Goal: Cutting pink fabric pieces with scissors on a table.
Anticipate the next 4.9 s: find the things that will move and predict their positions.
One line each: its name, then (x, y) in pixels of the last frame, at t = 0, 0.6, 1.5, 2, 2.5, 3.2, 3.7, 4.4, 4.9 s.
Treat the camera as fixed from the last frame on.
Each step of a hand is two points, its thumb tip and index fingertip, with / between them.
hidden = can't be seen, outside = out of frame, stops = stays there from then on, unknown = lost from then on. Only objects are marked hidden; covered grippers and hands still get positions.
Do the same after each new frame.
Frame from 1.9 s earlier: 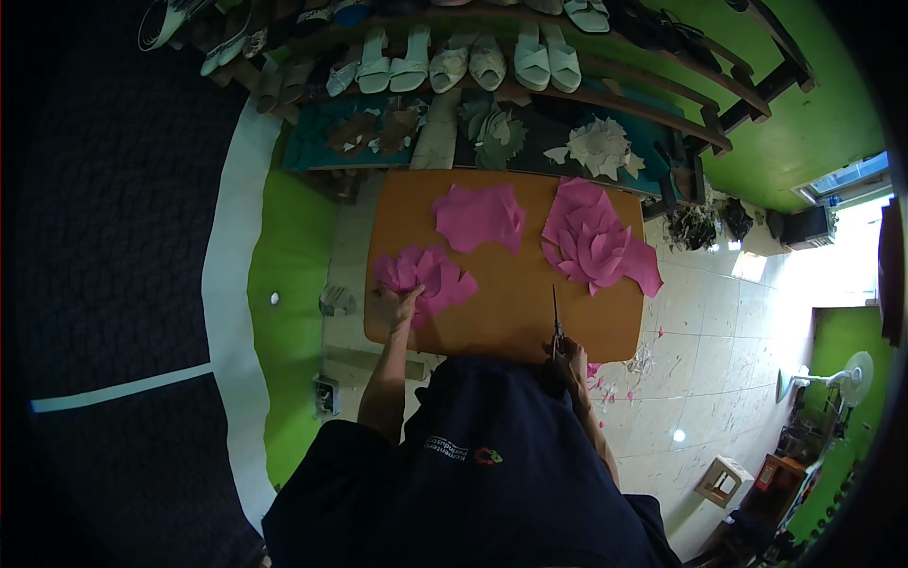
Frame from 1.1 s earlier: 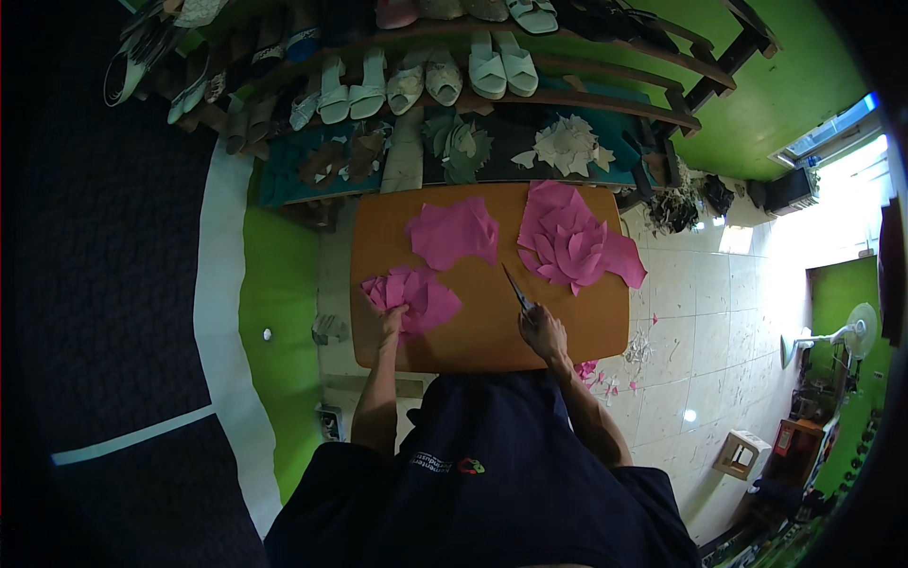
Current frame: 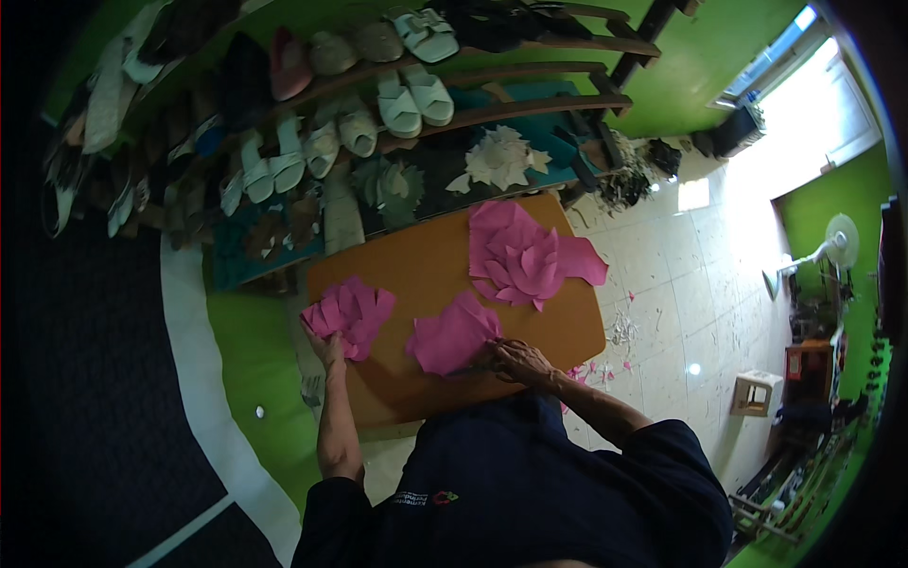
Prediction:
metal scissors: (480, 368) (565, 286) (544, 253) (566, 276) (569, 265) (534, 205) (454, 291) (519, 264) (511, 305)
wide wavy-edged pink fabric sheet: (454, 334) (478, 344) (478, 344) (478, 344) (478, 344) (478, 344) (478, 344) (478, 344) (476, 334)
long irregular pink fabric sheet: (556, 250) (556, 250) (525, 237) (513, 249) (481, 267) (428, 331) (426, 335) (415, 364) (389, 390)
pile of pointed pink fabric cutouts: (521, 266) (521, 266) (522, 271) (539, 286) (546, 289) (527, 243) (537, 240) stops
left hand: (341, 330)/(305, 316) (420, 286)/(408, 276) (501, 249)/(460, 235) (496, 262)/(467, 254) (464, 282)/(438, 278) (412, 361)/(398, 361) (423, 364)/(414, 356) (401, 390)/(399, 383) (361, 413)/(350, 400)
right hand: (497, 371)/(494, 349) (550, 303)/(568, 298) (530, 273)/(551, 266) (552, 294)/(565, 292) (556, 286)/(563, 278) (535, 219)/(543, 213) (468, 303)/(476, 290) (524, 284)/(533, 278) (513, 324)/(522, 314)

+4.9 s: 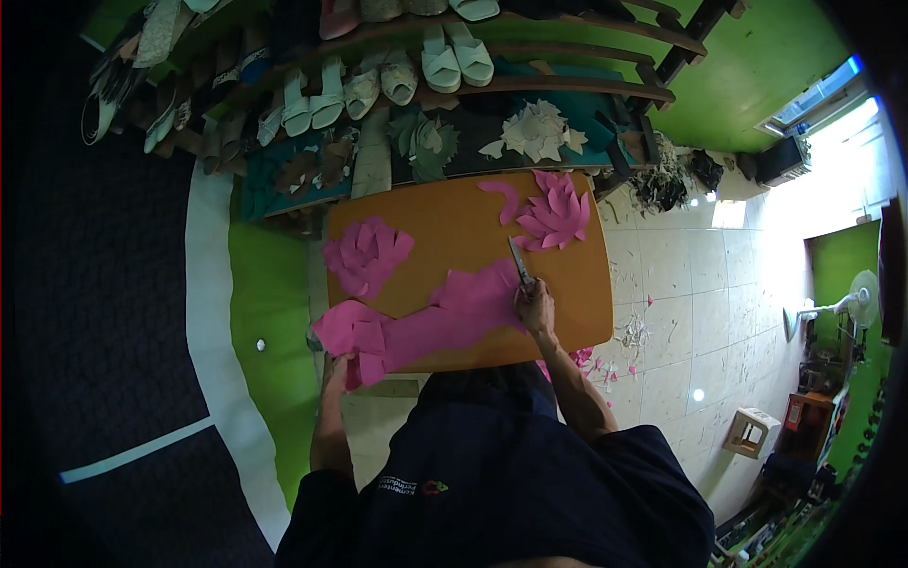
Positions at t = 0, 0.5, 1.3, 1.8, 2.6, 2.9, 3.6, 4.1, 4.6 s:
metal scissors: (522, 273) (600, 279) (613, 334) (613, 330) (590, 292) (602, 283) (631, 249) (631, 240) (636, 241)
wide wavy-edged pink fabric sheet: (482, 295) (553, 302) (557, 304) (557, 304) (555, 305) (551, 299) (547, 271) (533, 268) (524, 247)
left hand: (354, 356)/(347, 343) (350, 340)/(334, 327) (494, 224)/(482, 221) (492, 213)/(486, 216) (527, 316)/(519, 293) (527, 314)/(510, 303) (492, 279)/(499, 262) (462, 259)/(480, 211) (485, 268)/(502, 239)
right hand: (521, 292)/(532, 285) (599, 297)/(608, 295) (603, 343)/(612, 350) (603, 337)/(612, 345) (589, 308)/(600, 301) (585, 301)/(590, 300) (590, 275)/(605, 258) (587, 268)/(608, 260) (587, 261)/(612, 261)

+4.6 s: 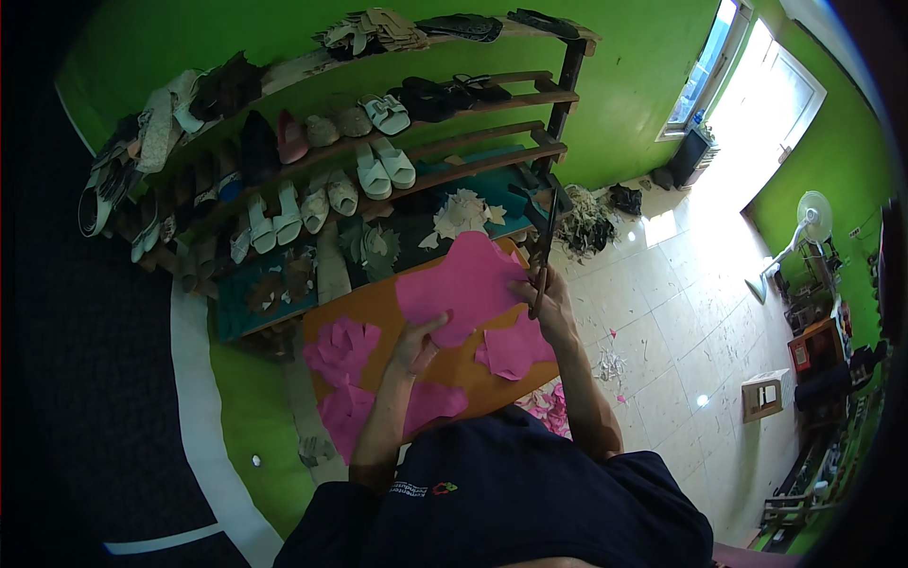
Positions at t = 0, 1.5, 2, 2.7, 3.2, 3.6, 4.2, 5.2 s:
metal scissors: (545, 256) (478, 311) (485, 303) (485, 307) (477, 314) (480, 309) (485, 308) (483, 318)
wide wavy-edged pink fabric sheet: (461, 288) (424, 266) (438, 266) (434, 253) (428, 242) (440, 248) stops
left hand: (438, 316)/(446, 294) (431, 296)/(426, 282) (443, 304)/(439, 287) (408, 287)/(383, 273) (444, 268)/(433, 248) (455, 273)/(438, 250) (462, 276)/(445, 249) (443, 275)/(440, 248)
right hand: (513, 284)/(533, 278) (460, 326)/(481, 342) (469, 316)/(482, 327) (474, 321)/(481, 336) (464, 329)/(480, 343) (466, 324)/(478, 330) (466, 325)/(492, 340) (486, 332)/(486, 353)

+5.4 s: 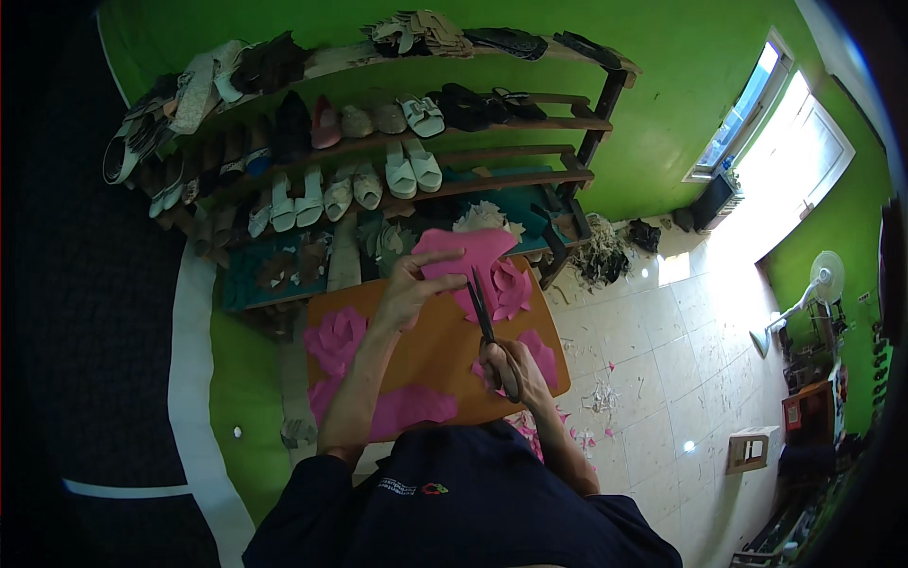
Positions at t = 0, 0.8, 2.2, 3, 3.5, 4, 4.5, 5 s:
wide wavy-edged pink fabric sheet: (465, 256) (477, 256) (484, 274) (477, 282) (481, 283) (473, 281) stops
right hand: (486, 345)/(486, 365) (486, 347)/(504, 369) (478, 352)/(499, 370) stops

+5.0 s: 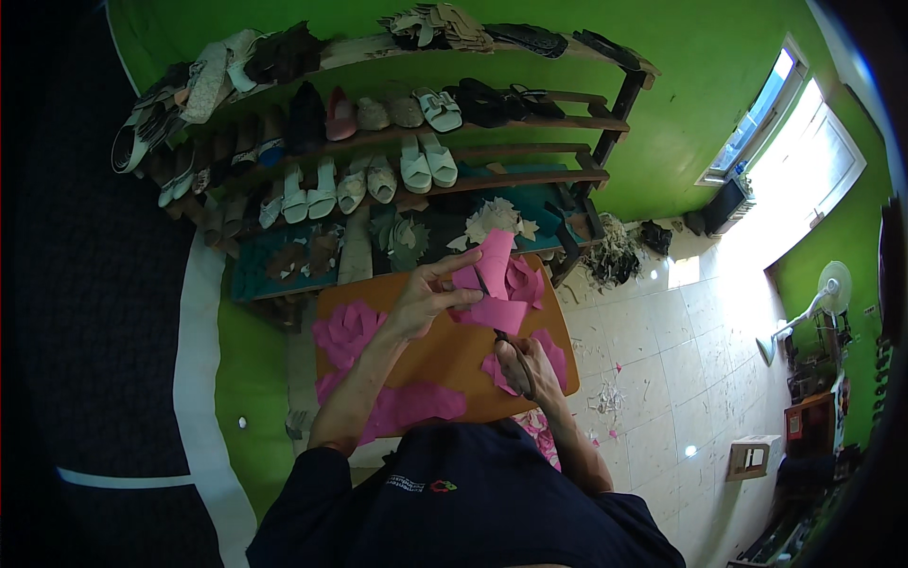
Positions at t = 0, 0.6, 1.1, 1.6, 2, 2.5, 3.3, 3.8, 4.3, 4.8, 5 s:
left hand: (478, 300)/(480, 256) (468, 308)/(486, 272) (470, 305)/(480, 268) (469, 308)/(482, 269) (472, 311)/(482, 266) (472, 306)/(476, 266) (470, 309)/(479, 269) (471, 303)/(474, 267) (472, 304)/(471, 267) (462, 302)/(465, 267) (471, 312)/(474, 268)

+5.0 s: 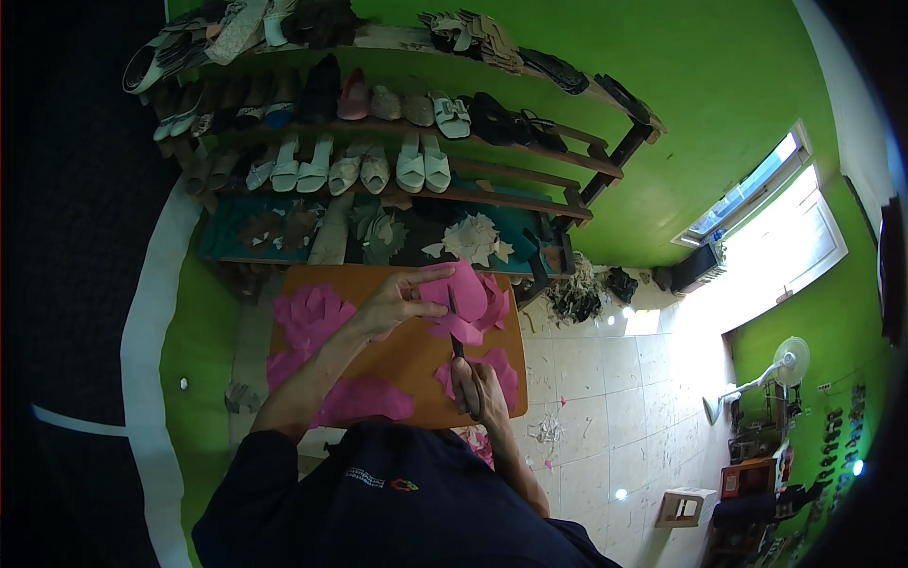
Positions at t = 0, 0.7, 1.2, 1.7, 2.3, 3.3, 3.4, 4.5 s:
metal scissors: (457, 346) (453, 352) (453, 360) (450, 378) (440, 364) (431, 352) (431, 351) (433, 363)
wide wavy-edged pink fabric sheet: (458, 297) (454, 305) (448, 310) (454, 338) stops
small pink fabric cutout: hidden hidden hidden hidden (388, 320) (403, 309) (402, 309) (395, 303)
left hand: (445, 317)/(456, 275) (440, 316)/(446, 276) (445, 326)/(445, 291) (442, 349)/(438, 321) (400, 326)/(401, 318) (418, 320)/(415, 303) (417, 319)/(414, 302) (402, 313)/(405, 294)
right hand: (458, 357)/(460, 391) (446, 362)/(455, 391) (446, 365)/(453, 391) (435, 387)/(439, 376) (434, 372)/(439, 402) (419, 356)/(432, 383) (419, 355)/(431, 383) (427, 373)/(433, 394)

